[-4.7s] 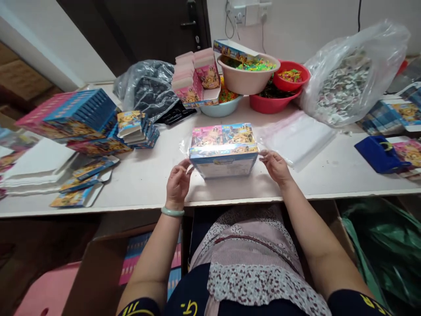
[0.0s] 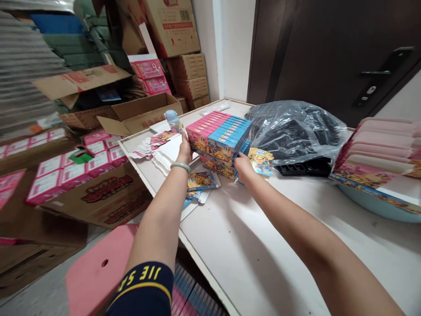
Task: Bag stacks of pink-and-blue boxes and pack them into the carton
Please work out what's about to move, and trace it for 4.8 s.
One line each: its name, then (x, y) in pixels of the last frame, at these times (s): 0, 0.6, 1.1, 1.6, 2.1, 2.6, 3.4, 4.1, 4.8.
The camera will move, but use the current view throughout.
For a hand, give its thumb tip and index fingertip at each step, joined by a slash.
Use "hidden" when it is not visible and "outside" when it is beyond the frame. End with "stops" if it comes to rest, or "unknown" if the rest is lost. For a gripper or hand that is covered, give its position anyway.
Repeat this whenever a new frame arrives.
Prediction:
stack of pink-and-blue boxes: (218, 136) (313, 229) outside stops
right hand: (229, 156)/(228, 150) outside/(354, 268) outside unknown

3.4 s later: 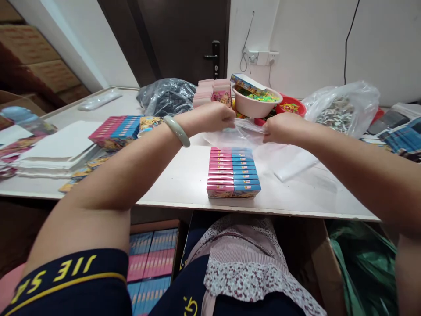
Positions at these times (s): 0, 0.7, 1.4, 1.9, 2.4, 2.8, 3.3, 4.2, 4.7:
stack of pink-and-blue boxes: (233, 173) (233, 173) (233, 173) (232, 172) (233, 183) (234, 177) stops
clear plastic bag: (243, 140) (233, 139) (231, 124) (230, 143) (234, 150) (233, 147) (235, 151) (234, 204) (234, 202)
left hand: (233, 126)/(227, 126) (202, 135)/(201, 134) (192, 138)/(190, 136) (213, 159)/(207, 161) unknown

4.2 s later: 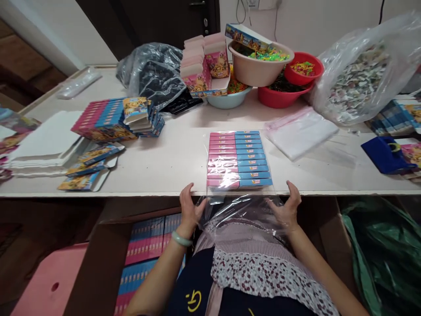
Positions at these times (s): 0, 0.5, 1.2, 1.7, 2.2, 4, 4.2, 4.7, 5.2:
stack of pink-and-blue boxes: (237, 161) (237, 161) (242, 155) (244, 164) (245, 174) stops
clear plastic bag: (239, 189) (239, 188) (245, 181) (245, 195) (247, 197) (236, 206) (242, 209) (243, 209) (242, 202)
left hand: (208, 197)/(192, 182) (201, 192)/(204, 196) (206, 183)/(205, 184) unknown
right hand: (267, 197)/(287, 184) (272, 187)/(269, 187) (276, 181)/(279, 182) (271, 200)/(274, 196) (272, 212)/(281, 198) (257, 244)/(250, 225) (195, 230)/(196, 223) (249, 200)/(244, 202) unknown

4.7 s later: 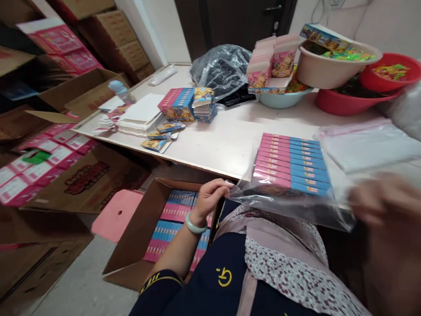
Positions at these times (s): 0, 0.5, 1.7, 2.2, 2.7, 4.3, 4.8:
stack of pink-and-blue boxes: (291, 166) (291, 166) (291, 166) (291, 166) (294, 139) (283, 160) (171, 175)
clear plastic bag: (289, 187) (285, 185) (288, 186) (285, 180) (297, 147) (282, 163) (172, 175)
left hand: (226, 187)/(231, 188) (228, 185)/(230, 183) (240, 204)/(239, 203) (245, 193)/(239, 194) (253, 152)/(247, 156) (241, 142)/(258, 152) (141, 182)/(151, 174)

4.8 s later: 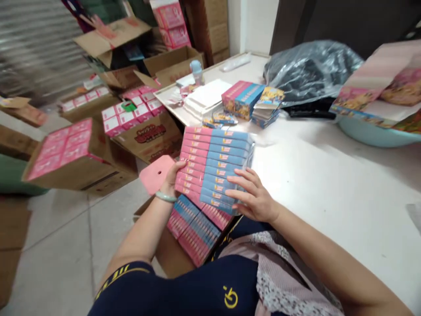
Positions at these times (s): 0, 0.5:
stack of pink-and-blue boxes: (214, 169) (253, 140)
clear plastic bag: (216, 171) (251, 139)
left hand: (188, 163)/(197, 158) (237, 121)/(238, 123)
right hand: (232, 207)/(221, 197) (260, 162)/(267, 146)

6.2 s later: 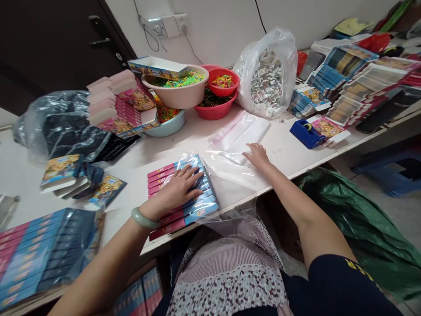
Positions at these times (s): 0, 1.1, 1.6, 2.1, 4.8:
stack of pink-and-blue boxes: (181, 197) (181, 197) (181, 197) (181, 197) (179, 208)
clear plastic bag: (230, 189) (178, 145) (143, 164) (117, 173) (170, 159)
left hand: (202, 191)/(205, 174) (142, 104)/(138, 111) (92, 118)/(94, 128) (61, 125)/(71, 134) (149, 183)/(152, 184)
right hand: (242, 153)/(243, 147) (195, 103)/(205, 106) (157, 138)/(176, 139) unknown

